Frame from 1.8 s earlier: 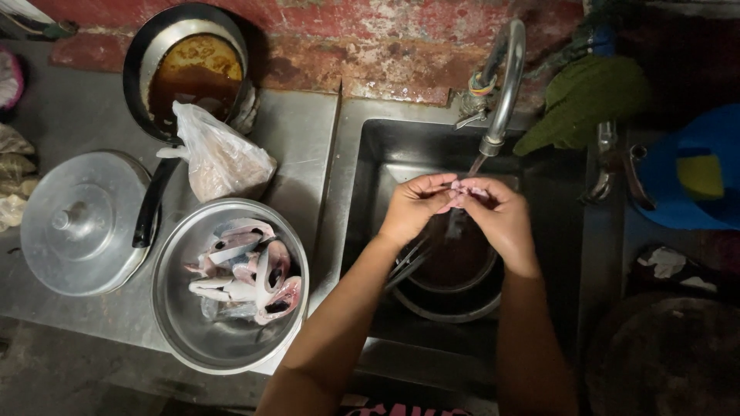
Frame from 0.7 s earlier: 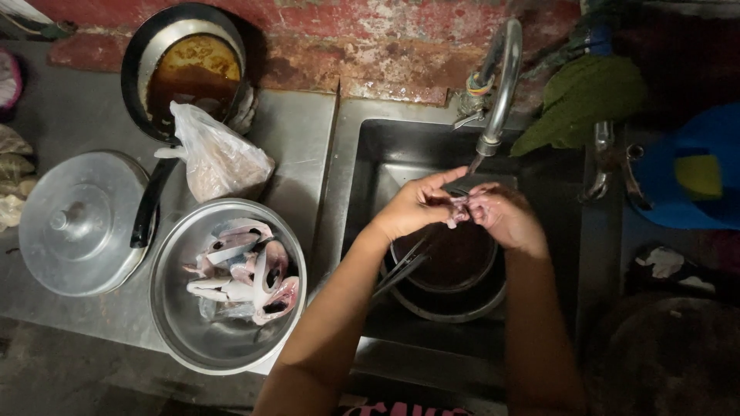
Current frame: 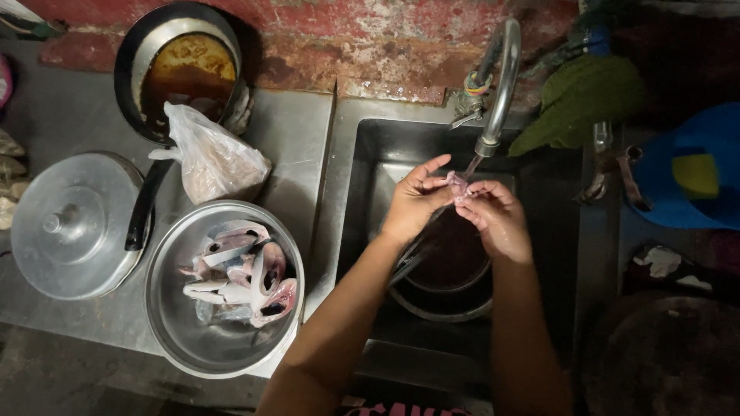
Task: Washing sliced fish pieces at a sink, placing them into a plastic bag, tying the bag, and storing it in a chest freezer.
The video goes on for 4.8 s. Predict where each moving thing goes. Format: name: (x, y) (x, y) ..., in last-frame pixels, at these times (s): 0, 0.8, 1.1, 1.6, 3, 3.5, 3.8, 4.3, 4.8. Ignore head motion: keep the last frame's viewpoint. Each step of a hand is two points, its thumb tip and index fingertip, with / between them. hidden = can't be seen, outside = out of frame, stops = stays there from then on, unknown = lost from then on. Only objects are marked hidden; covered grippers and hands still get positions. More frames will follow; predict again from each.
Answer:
small pink fish scrap: (458, 188) (470, 211) (374, 225) hidden hidden hidden hidden hidden hidden
gray-skinned fish slice: hidden hidden hidden hidden (442, 180) (346, 205) (267, 252) stops
left hand: (460, 190)/(448, 156) (456, 213)/(455, 198) (443, 268)/(433, 265) (416, 313)/(411, 290) (418, 308)/(415, 306) (426, 308)/(417, 305) (422, 315)/(415, 311) stops
right hand: (467, 199)/(473, 187) (474, 208)/(475, 201) (368, 233)/(362, 226) (452, 217)/(453, 208) (453, 183)/(440, 176) (342, 204)/(343, 185) (441, 205)/(440, 207) (434, 255)/(448, 244) (429, 256)/(434, 259)

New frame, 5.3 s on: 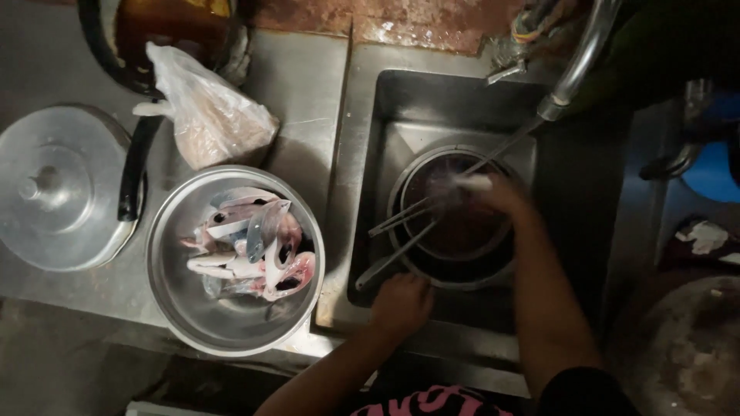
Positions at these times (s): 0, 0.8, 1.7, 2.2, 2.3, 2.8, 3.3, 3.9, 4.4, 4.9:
tapered silver fish piece: (468, 184) (461, 161) hidden hidden hidden (460, 159) (471, 162) (433, 153) (307, 127) (307, 127)
right hand: (468, 199)/(481, 182) (461, 163)/(459, 164) (437, 192)/(446, 187) (450, 197)/(457, 191) (449, 193)/(452, 189) (452, 177)/(462, 167) (463, 179)/(454, 168) (448, 146)/(448, 147) (419, 135)/(420, 130) (428, 199)/(431, 178)

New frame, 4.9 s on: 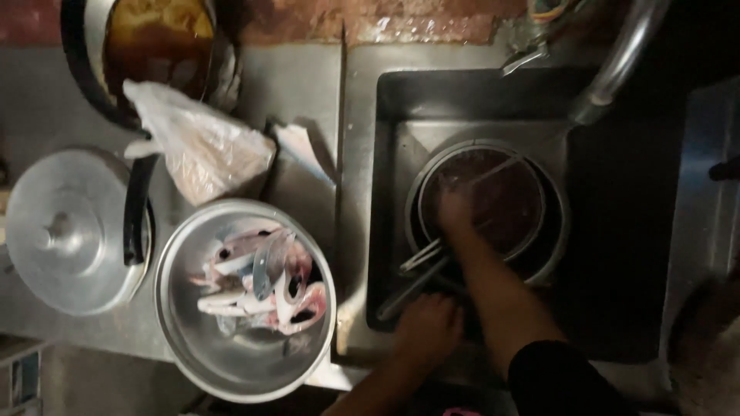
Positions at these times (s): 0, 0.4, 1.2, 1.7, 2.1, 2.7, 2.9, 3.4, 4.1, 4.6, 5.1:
fish tail piece: hidden (459, 177) (317, 111) (278, 85) stops
pale oval fish steak: hidden hidden hidden hidden hidden hidden hidden hidden (479, 163) (497, 152) (505, 179)
right hand: (444, 203)/(446, 180) (461, 187)/(457, 159) (360, 145)/(339, 106) (468, 241)/(492, 223) (465, 220)/(470, 210) (462, 234)/(463, 238) (472, 235)/(476, 232) (484, 243)/(475, 238) (475, 158)/(465, 154) (502, 145)/(490, 132) (540, 133)/(509, 169)

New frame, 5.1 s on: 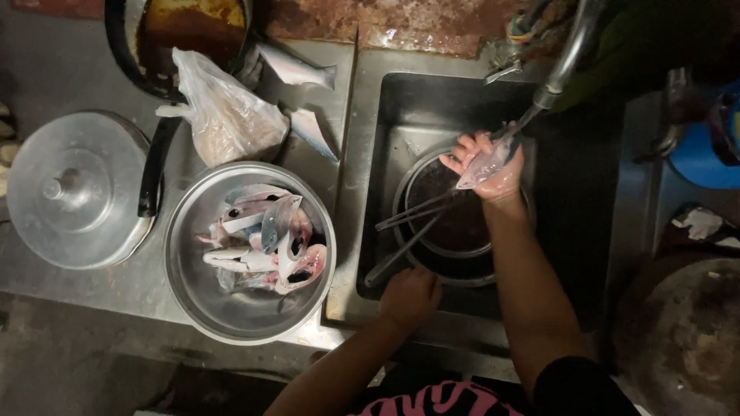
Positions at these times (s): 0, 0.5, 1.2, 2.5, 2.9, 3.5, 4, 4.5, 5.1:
pale oval fish steak: (486, 164) (461, 167) (270, 207) stops
left hand: (442, 283)/(432, 288) (444, 286)/(431, 288) (439, 290)/(427, 299) (442, 290)/(434, 292) (443, 292)/(437, 293) (438, 300)/(435, 294) (324, 353)/(335, 340) outside/(194, 396) (206, 401)/(204, 382)
right hand: (516, 123)/(490, 151) (441, 146)/(454, 143) (469, 170)/(463, 164) (451, 235)/(452, 235) (452, 238)/(455, 238) (463, 150)/(466, 141) (482, 156)/(494, 157) (424, 215)/(430, 195) (293, 216)/(279, 201)

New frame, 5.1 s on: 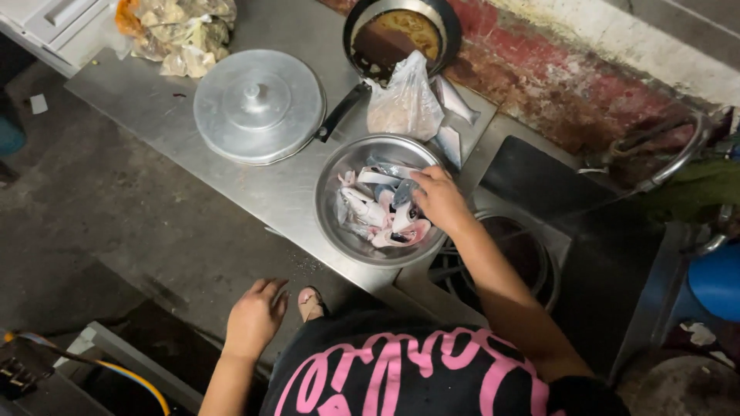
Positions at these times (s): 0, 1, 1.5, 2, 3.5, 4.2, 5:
thin clear plastic bag: hidden hidden hidden (331, 192) (322, 175) (317, 181) (313, 176)
blue-skinned fish slices: (378, 177) (378, 177) (378, 177) (372, 177) (385, 188) (392, 187) (391, 202)
left hand: (285, 296)/(285, 282) (316, 204)/(314, 204) (343, 184)/(342, 185) (321, 181)/(327, 178) (291, 156)/(312, 135) (294, 178)/(309, 137) (281, 171)/(286, 118)
right hand: (418, 190)/(412, 176) (411, 237)/(424, 232) (401, 242)/(413, 246) (377, 194)/(371, 186) (396, 216)/(375, 176) (390, 202)/(395, 176) (379, 194)/(376, 175)

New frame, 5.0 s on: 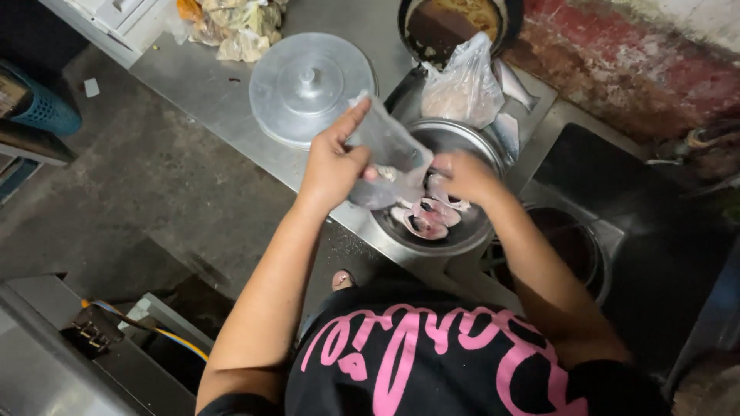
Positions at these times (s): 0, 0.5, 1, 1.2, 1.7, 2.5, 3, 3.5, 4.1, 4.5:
thin clear plastic bag: (388, 159) (381, 151) (384, 146) (380, 143) (387, 150) (389, 148) (389, 156) (396, 143) (385, 149) (395, 158)
white fish head: hidden hidden hidden hidden hidden (406, 198) (491, 127) (402, 137) (400, 140) (411, 150)
pink hollow fish steaks: (428, 218) (428, 218) (407, 217) (410, 213) (448, 208) hidden hidden hidden hidden hidden
blue-skinned fish slices: (445, 187) (464, 164) hidden hidden hidden hidden hidden hidden hidden hidden
left hand: (358, 154)/(365, 100) (370, 144)/(369, 80) (374, 141)/(372, 71) (371, 139)/(369, 68) (367, 146)/(372, 84) (371, 152)/(377, 74) (373, 151)/(376, 77) (380, 135)/(376, 59) (366, 137)/(361, 64) (380, 148)/(379, 74)
right hand: (437, 179)/(433, 160) (448, 159)/(470, 133) (412, 229)/(407, 202) (414, 230)/(407, 206) (439, 200)/(440, 177) (408, 172)/(423, 158) (473, 136)/(516, 102) (436, 182)/(445, 174) (409, 178)/(410, 174) (451, 179)/(447, 173)

